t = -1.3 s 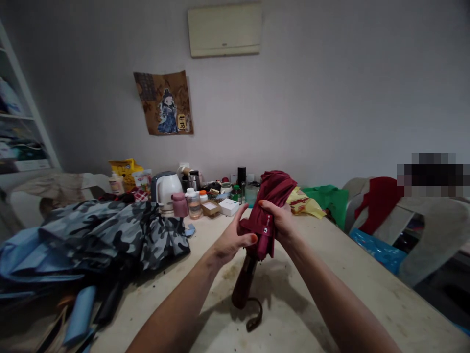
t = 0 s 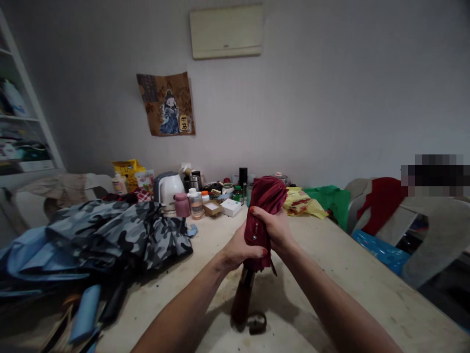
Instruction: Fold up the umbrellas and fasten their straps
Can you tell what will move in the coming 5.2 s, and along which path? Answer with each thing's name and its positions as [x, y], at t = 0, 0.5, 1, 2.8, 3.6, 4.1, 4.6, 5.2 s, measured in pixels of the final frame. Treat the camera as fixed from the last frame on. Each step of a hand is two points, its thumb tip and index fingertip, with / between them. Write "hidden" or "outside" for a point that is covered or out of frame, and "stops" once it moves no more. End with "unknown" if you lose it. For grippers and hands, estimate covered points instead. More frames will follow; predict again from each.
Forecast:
maroon folding umbrella: [258, 235] [238, 232] [227, 225] [240, 223] [251, 241] [264, 242] [247, 234] [234, 229]
left hand: [267, 254]/[265, 221] [238, 236]/[248, 229] [222, 229]/[236, 227] [251, 241]/[246, 219] [251, 251]/[262, 242] [270, 262]/[267, 240] [254, 251]/[256, 234] [241, 236]/[244, 227]
right hand: [253, 208]/[258, 203] [266, 196]/[260, 196] [259, 221]/[254, 216] [245, 225]/[253, 240] [281, 197]/[269, 197] [265, 200]/[272, 196] unknown

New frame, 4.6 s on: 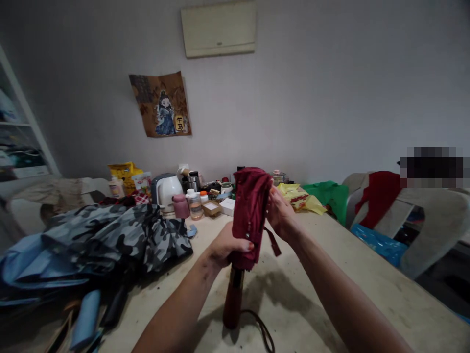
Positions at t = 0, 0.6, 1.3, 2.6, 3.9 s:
maroon folding umbrella: [246, 233] [232, 229] [231, 227] [232, 231] [235, 233]
left hand: [253, 250]/[255, 233] [240, 235]/[243, 226] [238, 233]/[238, 221] [241, 233]/[240, 225] [247, 238]/[247, 222]

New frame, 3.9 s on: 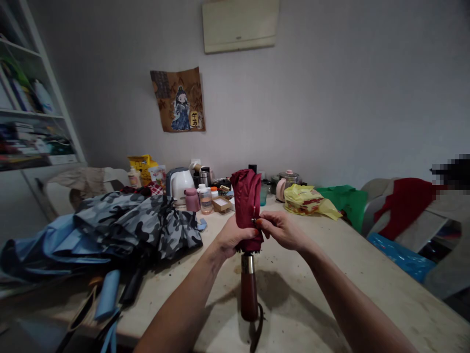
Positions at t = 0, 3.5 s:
maroon folding umbrella: [248, 229] [352, 248]
grey camouflage umbrella: [144, 225] [125, 231]
left hand: [261, 235]/[260, 220] [157, 264]/[157, 255]
right hand: [257, 221]/[266, 233] [307, 247]/[307, 230]

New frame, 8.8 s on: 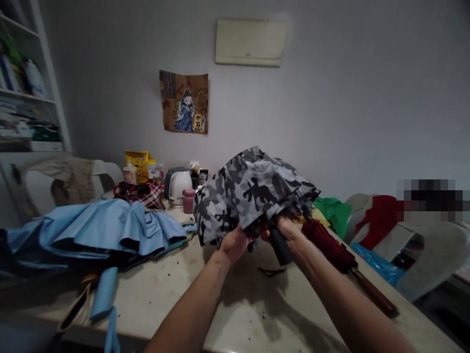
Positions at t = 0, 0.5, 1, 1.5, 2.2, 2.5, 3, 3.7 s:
grey camouflage umbrella: [252, 191] [228, 211] [242, 202] [271, 186] [268, 144] [295, 114] [430, 33] outside
right hand: [266, 216]/[267, 211] [255, 239]/[256, 240] [266, 224]/[267, 229] [275, 202]/[274, 215] [267, 185]/[266, 196] [289, 156]/[286, 162] [390, 94]/[385, 99] outside

